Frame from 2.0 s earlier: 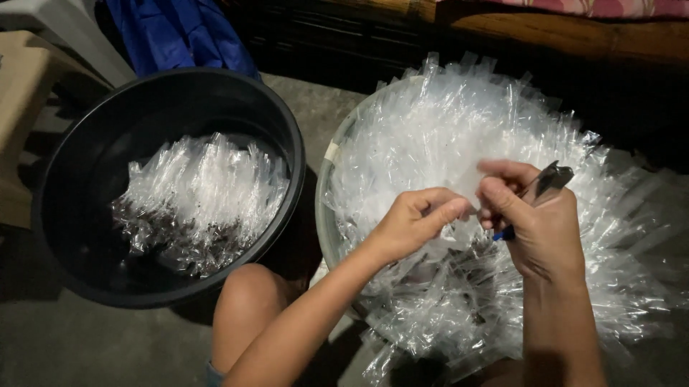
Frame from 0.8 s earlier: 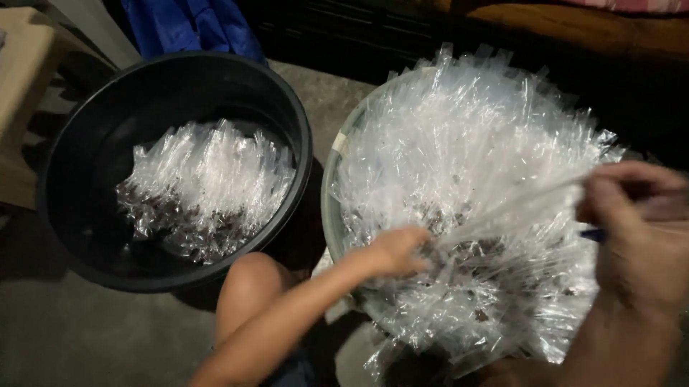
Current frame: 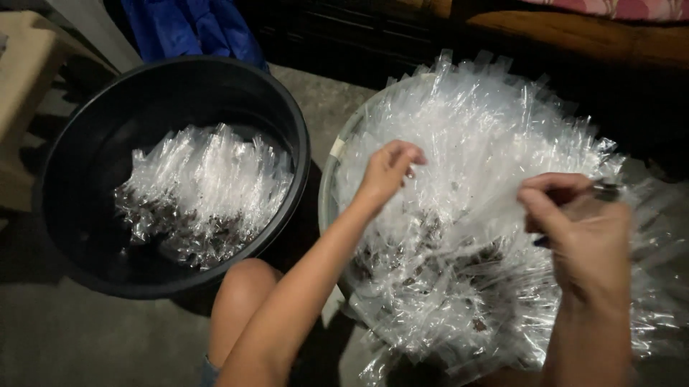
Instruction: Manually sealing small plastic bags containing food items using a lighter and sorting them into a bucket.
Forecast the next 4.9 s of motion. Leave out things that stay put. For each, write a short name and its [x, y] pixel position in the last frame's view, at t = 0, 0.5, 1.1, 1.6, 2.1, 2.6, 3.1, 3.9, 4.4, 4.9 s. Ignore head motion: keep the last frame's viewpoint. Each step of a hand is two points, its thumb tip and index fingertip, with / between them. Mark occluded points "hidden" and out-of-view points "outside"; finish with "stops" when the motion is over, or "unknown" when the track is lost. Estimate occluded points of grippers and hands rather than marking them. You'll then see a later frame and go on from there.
metal stapler with blue tips: [581, 207] [528, 209] [539, 215] [541, 197] [492, 204] [542, 196] [389, 220] [516, 203] [567, 201] [525, 201]
bunch of small clear bags: [490, 220] [451, 239] [469, 252] [469, 218] [454, 241] [223, 121] hidden hidden hidden hidden
bunch of small clear bags: hidden hidden hidden hidden hidden hidden hidden [469, 228] [486, 212] [469, 221]
left hand: [414, 153]/[420, 154] [461, 210]/[463, 199] [453, 254]/[469, 221] [456, 226]/[460, 253] [457, 252]/[452, 272] [215, 167]/[224, 179] [238, 205]/[213, 190] [458, 231]/[473, 240] [420, 263]/[427, 267] [404, 223]/[407, 218]
right hand: [531, 196]/[535, 195] [482, 211]/[483, 201] [489, 220]/[489, 207] [515, 169]/[528, 156] [504, 162]/[476, 201] [517, 170]/[521, 176] [377, 232]/[388, 219] [482, 196]/[486, 189] [538, 175]/[537, 172] [489, 194]/[490, 188]

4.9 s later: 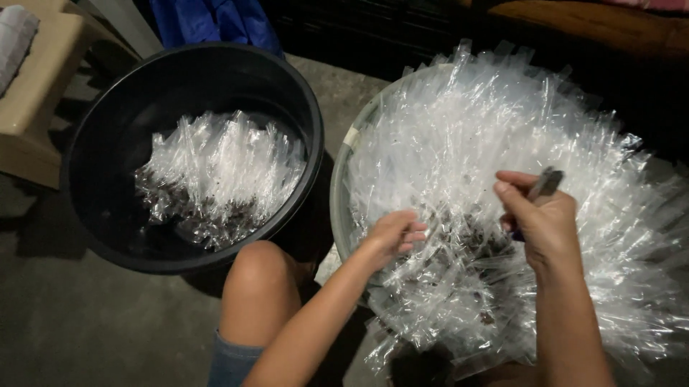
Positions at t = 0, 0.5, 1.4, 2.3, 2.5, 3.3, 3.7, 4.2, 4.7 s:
metal stapler with blue tips: [538, 195] [517, 197] [608, 207] [551, 202] [543, 203] [554, 208] [603, 206] [585, 201] [543, 208]
bunch of small clear bags: [479, 215] [478, 217] [535, 210] [483, 217] [478, 224] [479, 219] [477, 205] [498, 222] [466, 230]
left hand: [413, 216]/[416, 212] [443, 199]/[443, 194] [430, 191]/[427, 199] [466, 187]/[476, 199] [468, 192]/[476, 204] [462, 216]/[488, 221] [398, 237]/[383, 219] [411, 179]/[415, 172] [460, 213]/[468, 202]
right hand: [501, 188]/[502, 181] [487, 191]/[489, 189] [570, 181]/[580, 173] [516, 183]/[516, 178] [502, 196]/[502, 166] [508, 204]/[508, 192] [550, 189]/[562, 179] [528, 202]/[537, 198] [492, 208]/[494, 197]

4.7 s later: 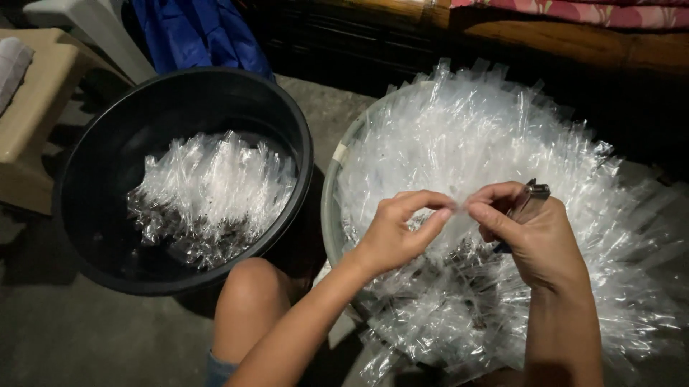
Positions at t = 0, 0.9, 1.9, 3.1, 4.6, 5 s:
metal stapler with blue tips: [523, 211] [490, 201] [588, 242] [545, 201] [572, 201] [601, 208]
bunch of small clear bags: [452, 234] [443, 227] [246, 185] hidden hidden hidden
bunch of small clear bags: hidden hidden hidden [488, 213] [491, 206] [508, 196]
left hand: [445, 218]/[453, 207] [441, 231]/[433, 246] [264, 229]/[261, 199] [470, 181]/[473, 181] [427, 233]/[428, 235] [379, 178]/[364, 176]
right hand: [476, 212]/[478, 202] [498, 171]/[460, 184] [607, 209]/[602, 206] [510, 190]/[510, 180] [538, 176]/[545, 175] [552, 185]/[559, 175]

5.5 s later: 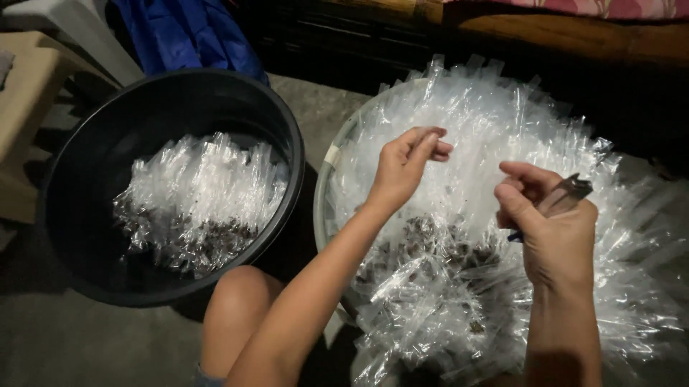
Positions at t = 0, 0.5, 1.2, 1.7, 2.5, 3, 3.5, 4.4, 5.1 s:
metal stapler with blue tips: [553, 203] [581, 211] [533, 209] [602, 224] [537, 211] [541, 207] [491, 200] [578, 191] [590, 193]
bunch of small clear bags: [482, 210] [494, 206] [461, 233] [485, 213] [464, 232] [474, 223] [447, 221] [211, 186] hidden
left hand: [432, 140]/[442, 136] [458, 196]/[467, 187] [461, 213]/[465, 208] [407, 229]/[404, 209] [451, 201]/[464, 195] [469, 220]/[476, 238] [447, 224]/[442, 235] [212, 206]/[195, 207] [411, 154]/[378, 147]
right hand: [504, 190]/[514, 169] [561, 174]/[568, 175] [484, 210]/[483, 198] [552, 199]/[564, 192] [492, 209]/[493, 176] [494, 198]/[498, 193] [503, 174]/[459, 179] [550, 185]/[557, 181] [559, 176]/[565, 169]

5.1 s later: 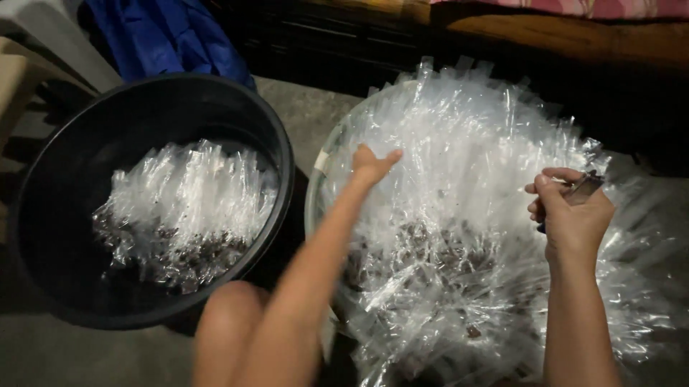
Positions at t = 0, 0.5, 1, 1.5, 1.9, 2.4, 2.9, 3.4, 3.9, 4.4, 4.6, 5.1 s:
metal stapler with blue tips: [575, 195] [570, 199] [532, 206] [526, 215] [533, 212] [544, 212] [655, 234] [648, 222] [563, 207] [612, 210] [652, 230] [501, 228]
bunch of small clear bags: [515, 204] [503, 204] [463, 231] [459, 238] [464, 232] [475, 227] [532, 214] [530, 219] [487, 229] [496, 212] [499, 201] [437, 271]
left hand: [400, 158]/[367, 151] [437, 154]/[440, 151] [464, 210]/[456, 197] [468, 224]/[449, 219] [437, 192]/[452, 199] [459, 229]/[472, 238] [402, 230]/[400, 212] [415, 175]/[410, 174] [473, 179]/[476, 179] [439, 230]/[452, 217] [396, 178]/[411, 176] [429, 198]/[456, 166]
right hand: [544, 179]/[549, 171] [527, 180]/[534, 171] [487, 201]/[484, 177] [478, 213]/[481, 203] [485, 207]/[487, 190] [499, 206]/[502, 198] [621, 192]/[634, 190] [589, 198]/[605, 198] [512, 206]/[515, 178] [563, 194]/[572, 187] [586, 203]/[601, 196] [456, 237]/[451, 199]

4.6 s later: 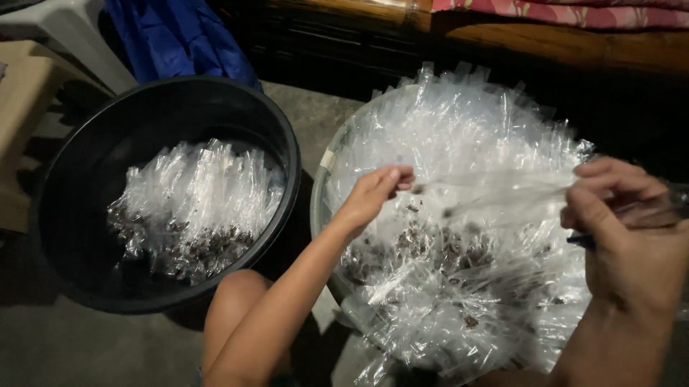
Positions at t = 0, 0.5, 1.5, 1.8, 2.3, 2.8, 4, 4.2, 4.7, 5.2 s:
metal stapler with blue tips: [637, 220] [497, 218] [484, 204] [534, 197] [458, 190] [465, 193] [522, 203] [525, 199] [534, 205] [594, 206]
bunch of small clear bags: [495, 193] [435, 258] [448, 230] [454, 246] [210, 190] hidden hidden hidden hidden hidden
bunch of small clear bags: hidden hidden hidden hidden hidden [440, 207] [463, 226] [466, 223] [469, 232] [487, 203]
left hand: [398, 173]/[412, 172] [429, 185]/[456, 161] [443, 236]/[440, 252] [416, 273]/[417, 277] [226, 219]/[210, 203] [375, 159]/[357, 153] [469, 209]/[461, 205] [452, 193]/[462, 205] [469, 241]/[471, 265] [374, 158]/[354, 142]
right hand: [577, 195]/[591, 189] [454, 226]/[450, 191] [507, 162]/[474, 195] [555, 157]/[525, 193] [440, 191]/[446, 190] [445, 192]/[449, 188] [481, 201]/[482, 197] [486, 198]/[491, 194] [492, 205]/[490, 191] [535, 196]/[544, 190]

